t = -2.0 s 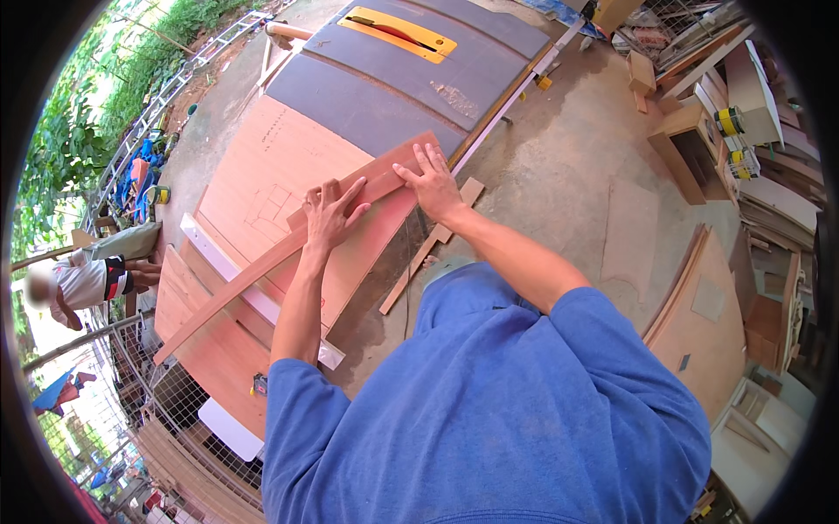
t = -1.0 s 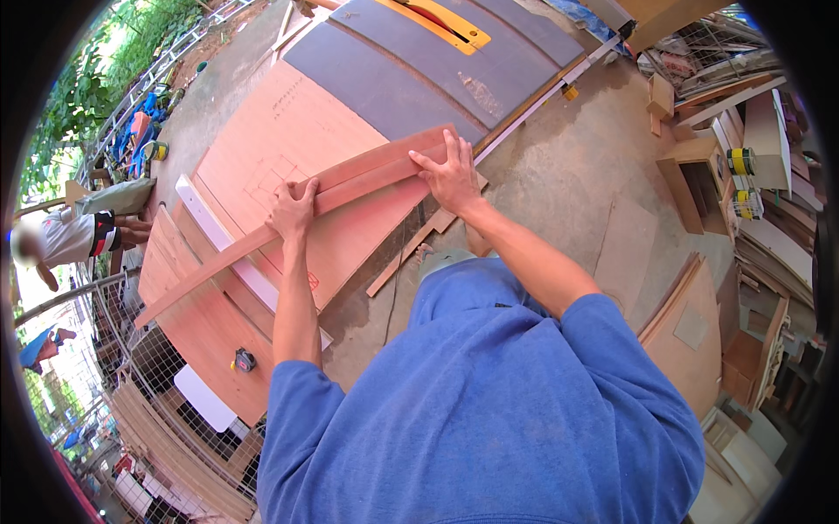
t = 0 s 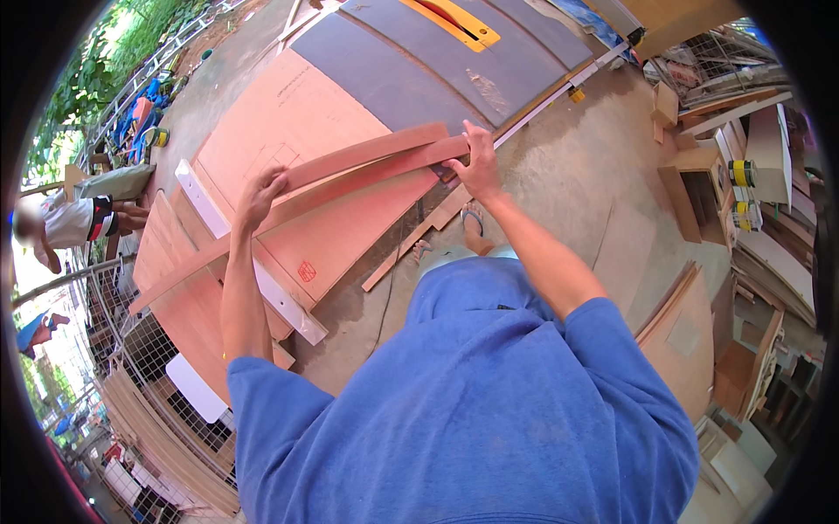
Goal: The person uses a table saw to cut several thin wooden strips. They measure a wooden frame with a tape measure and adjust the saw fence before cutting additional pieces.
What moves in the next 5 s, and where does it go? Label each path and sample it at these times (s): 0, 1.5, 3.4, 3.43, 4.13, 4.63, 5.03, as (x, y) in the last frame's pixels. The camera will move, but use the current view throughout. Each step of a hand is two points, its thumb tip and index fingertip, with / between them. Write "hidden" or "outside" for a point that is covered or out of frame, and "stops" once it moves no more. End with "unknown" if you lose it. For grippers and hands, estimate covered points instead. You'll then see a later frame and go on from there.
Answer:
long reddish wooden strip: (286, 210) (272, 219) stops
short reddish wooden strip: (364, 152) (386, 165) (394, 166) (392, 166) (356, 178) (363, 174) (363, 177)
left hand: (283, 174)/(288, 169) (311, 210)/(304, 186) stops
right hand: (447, 160)/(458, 122) (454, 158)/(451, 135) (460, 167)/(452, 133) (456, 165)/(447, 128) (413, 170)/(400, 152) stops

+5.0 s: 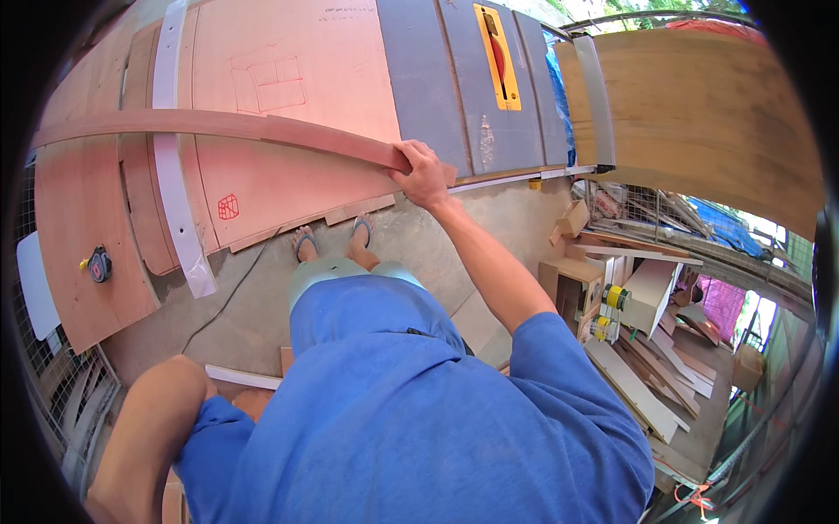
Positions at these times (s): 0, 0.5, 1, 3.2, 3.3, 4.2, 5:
long reddish wooden strip: (223, 123) (201, 119) (197, 117) (242, 122) (241, 118) (261, 120) (261, 120)
short reddish wooden strip: (341, 141) (352, 138) (355, 137) (319, 134) (320, 132) (329, 69) (312, 53)
yellow pencil: hidden (241, 131) (261, 118) hidden hidden hidden hidden
right hand: (394, 170)/(397, 147) (396, 169)/(401, 144) (398, 168)/(403, 144) (371, 162)/(369, 140) (371, 162)/(370, 141) (366, 194)/(374, 186) (363, 229)/(366, 223)

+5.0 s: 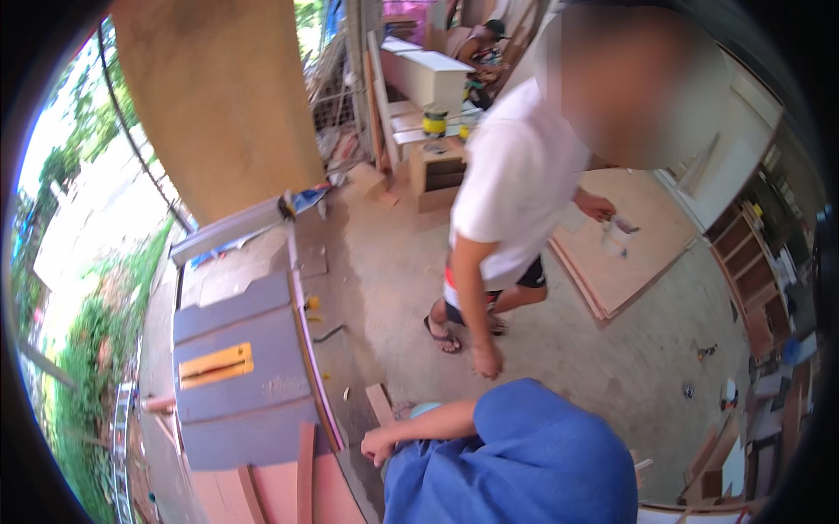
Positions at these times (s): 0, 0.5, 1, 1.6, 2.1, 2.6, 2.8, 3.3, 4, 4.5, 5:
long reddish wooden strip: (305, 491) (305, 491) (305, 491) (305, 491) (305, 491) (305, 491) (305, 491) (305, 491) outside (299, 451) (314, 478)
short reddish wooden strip: (252, 500) (252, 500) (252, 500) (252, 500) (252, 500) (252, 500) (252, 500) (252, 500) (252, 500) (252, 500) (267, 518)
left hand: outside outside (286, 523)/outside outside outside outside outside outside outside (302, 456)/(284, 458) (270, 507)/(257, 503)
right hand: (380, 465)/(377, 460) (358, 432)/(353, 442) (344, 424)/(334, 434) (352, 470)/(344, 462) (337, 429)/(332, 427) (335, 425)/(329, 429) (347, 429)/(345, 431) (321, 486)/(292, 480) (326, 410)/(306, 410) (296, 331)/(279, 325) (294, 320)/(276, 318)

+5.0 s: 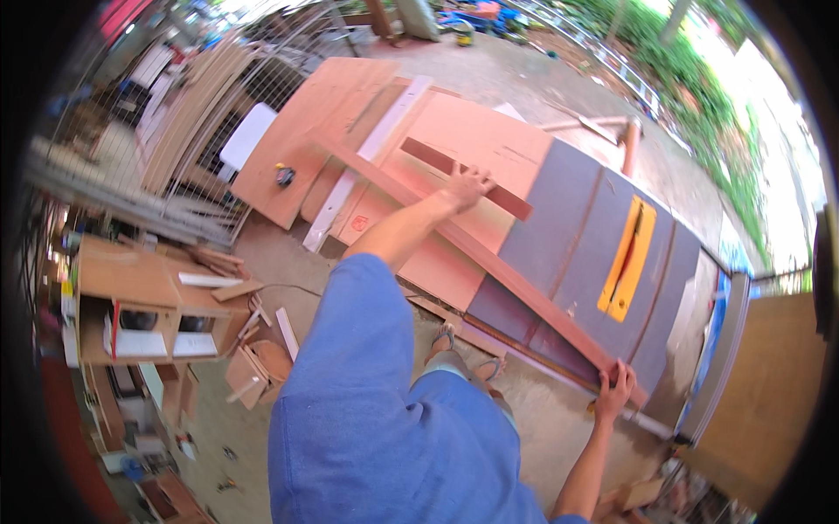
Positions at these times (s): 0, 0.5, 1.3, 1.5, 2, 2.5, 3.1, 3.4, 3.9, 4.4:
long reddish wooden strip: (475, 249) (469, 227) (491, 257) (523, 269) (544, 271) (552, 271) (560, 275) (561, 276) (562, 270) (564, 269)
short reddish wooden strip: (465, 178) (303, 208) (299, 188) stops
left hand: (474, 190)/(487, 180) (317, 215)/(325, 200) (411, 220)/(413, 203) (513, 275)/(524, 243) (525, 270)/(527, 245) (529, 269)/(531, 244) (536, 268)/(538, 245) (536, 268)/(538, 244) (538, 263)/(540, 239) (539, 260)/(541, 237)
right hand: (603, 375)/(620, 361) (612, 381)/(626, 366) (609, 366)/(628, 355) (615, 359)/(632, 349) (641, 352)/(655, 338) (633, 337)/(649, 318) (638, 330)/(651, 316) (637, 330)/(650, 316) (640, 325)/(651, 311) (641, 322)/(652, 308)

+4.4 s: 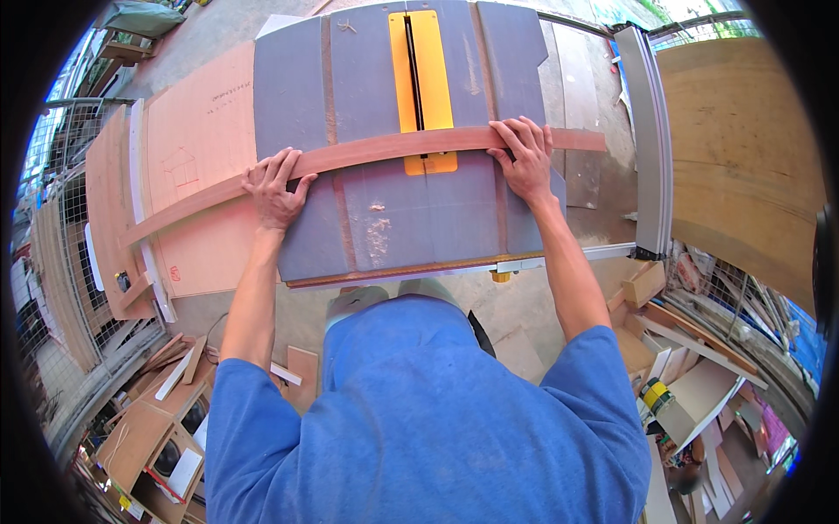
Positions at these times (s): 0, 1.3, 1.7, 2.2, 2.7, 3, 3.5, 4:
long reddish wooden strip: (357, 152) (349, 141) (350, 138) (350, 135) (351, 133) (351, 131) (352, 128) (348, 122)

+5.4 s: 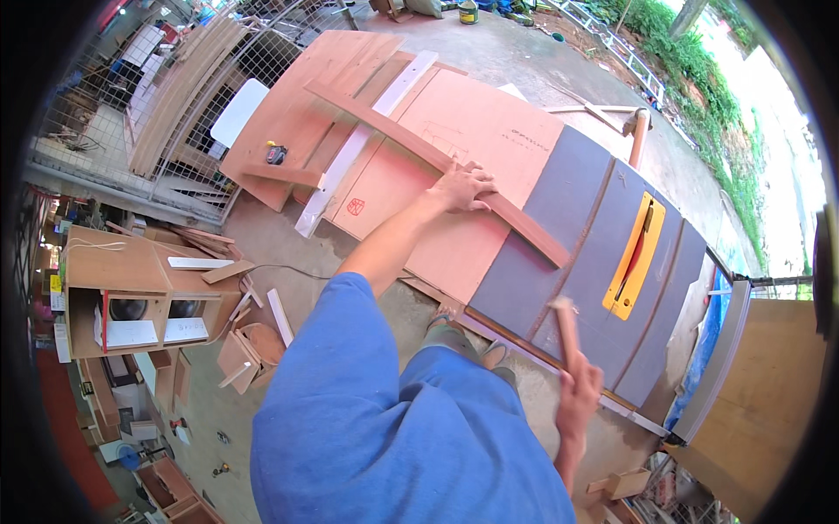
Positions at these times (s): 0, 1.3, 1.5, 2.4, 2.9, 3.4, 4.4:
long reddish wooden strip: (438, 159) (432, 155) (432, 155) (432, 155) (440, 161) (438, 160) (457, 232)
short reddish wooden offcut: (572, 351) (327, 172) (318, 158) (488, 213) (486, 220) (493, 223) (517, 300)
left hand: (481, 206)/(486, 183) (311, 180)/(317, 161) (299, 164)/(307, 145) (466, 207)/(482, 190) (464, 216)/(488, 202) (470, 221)/(499, 210) (481, 285)/(513, 274)
right hand: (570, 377)/(586, 357) (474, 319)/(480, 309) (460, 306)/(465, 296) (466, 299)/(478, 317) (481, 290)/(493, 305) (488, 294)/(500, 296) (524, 345)/(556, 333)

